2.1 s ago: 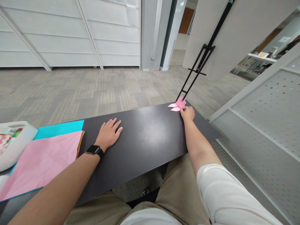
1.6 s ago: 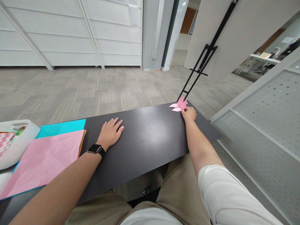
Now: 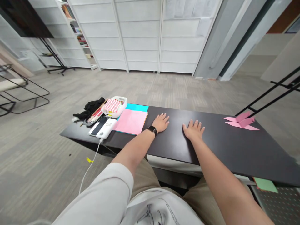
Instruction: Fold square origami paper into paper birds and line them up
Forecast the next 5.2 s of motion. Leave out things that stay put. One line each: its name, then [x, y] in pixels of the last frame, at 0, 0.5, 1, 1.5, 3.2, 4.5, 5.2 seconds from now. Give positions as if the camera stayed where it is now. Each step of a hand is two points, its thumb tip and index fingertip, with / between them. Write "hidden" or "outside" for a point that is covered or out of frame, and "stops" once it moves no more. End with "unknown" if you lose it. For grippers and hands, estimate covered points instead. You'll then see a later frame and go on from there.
pink origami paper sheet: [131, 121] [131, 121] [132, 120] [133, 119] [177, 132] [176, 134] [178, 133]
left hand: [169, 122]/[169, 117] [140, 116]/[141, 116] [144, 119]/[140, 121] [136, 116]/[134, 119] unknown
right hand: [184, 124]/[192, 121] [184, 124]/[192, 121] [184, 124]/[192, 121] [184, 124]/[191, 121] [169, 126]/[169, 119] [177, 130]/[178, 123] [178, 130]/[181, 122]

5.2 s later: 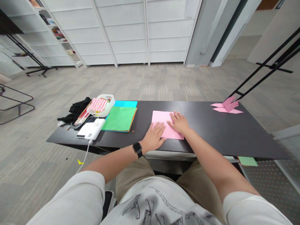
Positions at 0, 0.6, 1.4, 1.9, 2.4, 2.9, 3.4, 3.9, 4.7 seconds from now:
pink origami paper sheet: [167, 125] [169, 119] [170, 125] [171, 125] [170, 124] [170, 124] stops
left hand: [167, 140]/[167, 127] [167, 123]/[165, 117] [168, 122]/[170, 115] [167, 121]/[165, 113] [165, 133]/[166, 124] [165, 136]/[165, 135] [167, 137]/[168, 134] [175, 139]/[175, 136] [176, 135]/[181, 126]
right hand: [168, 121]/[171, 113] [169, 142]/[170, 130] [170, 123]/[170, 116] [177, 120]/[179, 114] [179, 120]/[181, 113] [182, 121]/[180, 117] stops

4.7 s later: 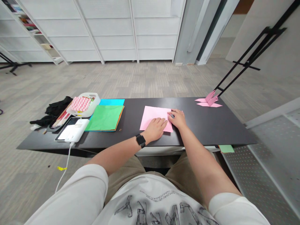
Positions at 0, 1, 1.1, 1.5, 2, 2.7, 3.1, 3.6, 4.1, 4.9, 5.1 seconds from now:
pink origami paper sheet: [157, 118] [154, 112] [155, 111] [155, 111] [154, 113] [150, 115] [151, 115] [150, 116] [149, 116] [152, 115] [153, 115]
left hand: [162, 130]/[167, 122] [149, 123]/[151, 118] [146, 120]/[148, 116] [144, 116]/[146, 116] [141, 117]/[141, 114] [147, 116]/[151, 112] [149, 118]/[153, 113] [149, 120]/[150, 113] [147, 118]/[144, 110] [148, 119]/[149, 112] [151, 119]/[152, 112]
right hand: [169, 116]/[168, 113] [166, 117]/[164, 118] [168, 116]/[166, 117] [168, 115]/[167, 116] [166, 116]/[168, 108] [161, 117]/[158, 117] [163, 115]/[161, 112] [153, 123]/[150, 115] [152, 121]/[150, 114] [158, 115]/[160, 109] [161, 113]/[163, 108]

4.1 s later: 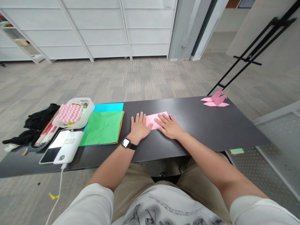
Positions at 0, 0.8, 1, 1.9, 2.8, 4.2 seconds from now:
left hand: [152, 124]/[147, 115] [154, 126]/[154, 117] [157, 126]/[156, 117] [148, 127]/[149, 117] [157, 125]/[157, 117] [158, 127]/[160, 120]
right hand: [158, 128]/[155, 119] [164, 120]/[164, 113] [167, 118]/[168, 111] [161, 124]/[161, 114] [163, 124]/[162, 115] [183, 109]/[178, 110]

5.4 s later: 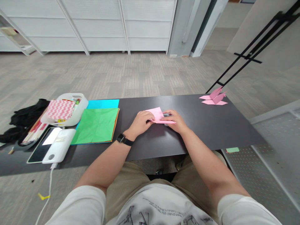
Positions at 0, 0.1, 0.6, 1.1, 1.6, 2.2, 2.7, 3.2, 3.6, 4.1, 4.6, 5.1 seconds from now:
pink origami paper sheet: [157, 116] [158, 117] [157, 116] [157, 116] [156, 120] [157, 127] [158, 126] [154, 123] [154, 123] [155, 123] [155, 121] [155, 120]
left hand: [151, 120]/[154, 121] [150, 121]/[154, 119] [153, 123]/[153, 121] [152, 121]/[149, 123] [148, 118]/[149, 115] [150, 121]/[151, 117] [148, 121]/[149, 117] [145, 119]/[146, 115] [146, 120]/[147, 116] [146, 120]/[150, 117] [150, 125]/[155, 119] [149, 128]/[152, 118]
right hand: [163, 122]/[160, 120] [163, 122]/[160, 121] [162, 122]/[160, 122] [164, 119]/[164, 107] [163, 122]/[161, 110] [162, 121]/[158, 114] [161, 119]/[158, 113] [160, 123]/[158, 119] [161, 123]/[158, 120] [161, 124]/[158, 119] [161, 122]/[158, 116] [162, 126]/[158, 116]

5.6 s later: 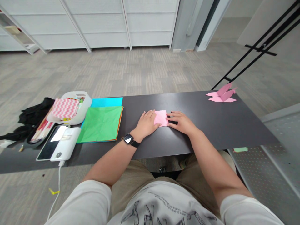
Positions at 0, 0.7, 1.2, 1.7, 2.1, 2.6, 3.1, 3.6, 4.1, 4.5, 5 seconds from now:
pink origami paper sheet: [160, 118] [161, 119] [160, 118] [159, 117] [158, 114] [157, 112] [156, 109] [155, 111] [154, 111] [157, 118] [156, 118]
left hand: [160, 124]/[158, 115] [159, 125]/[160, 116] [157, 126]/[161, 113] [157, 124]/[164, 117] [155, 120]/[161, 119] [153, 114]/[152, 104] [156, 118]/[157, 119] [155, 121]/[155, 119] [154, 120]/[153, 121] [159, 125]/[158, 126] [154, 123]/[158, 121]
right hand: [168, 125]/[164, 119] [167, 116]/[164, 111] [166, 119]/[163, 116] [166, 118]/[163, 114] [166, 119]/[163, 115] [166, 120]/[162, 114] [167, 118]/[165, 107] [168, 120]/[165, 121] [167, 119]/[164, 119] [168, 119]/[167, 120] [169, 117]/[165, 119]

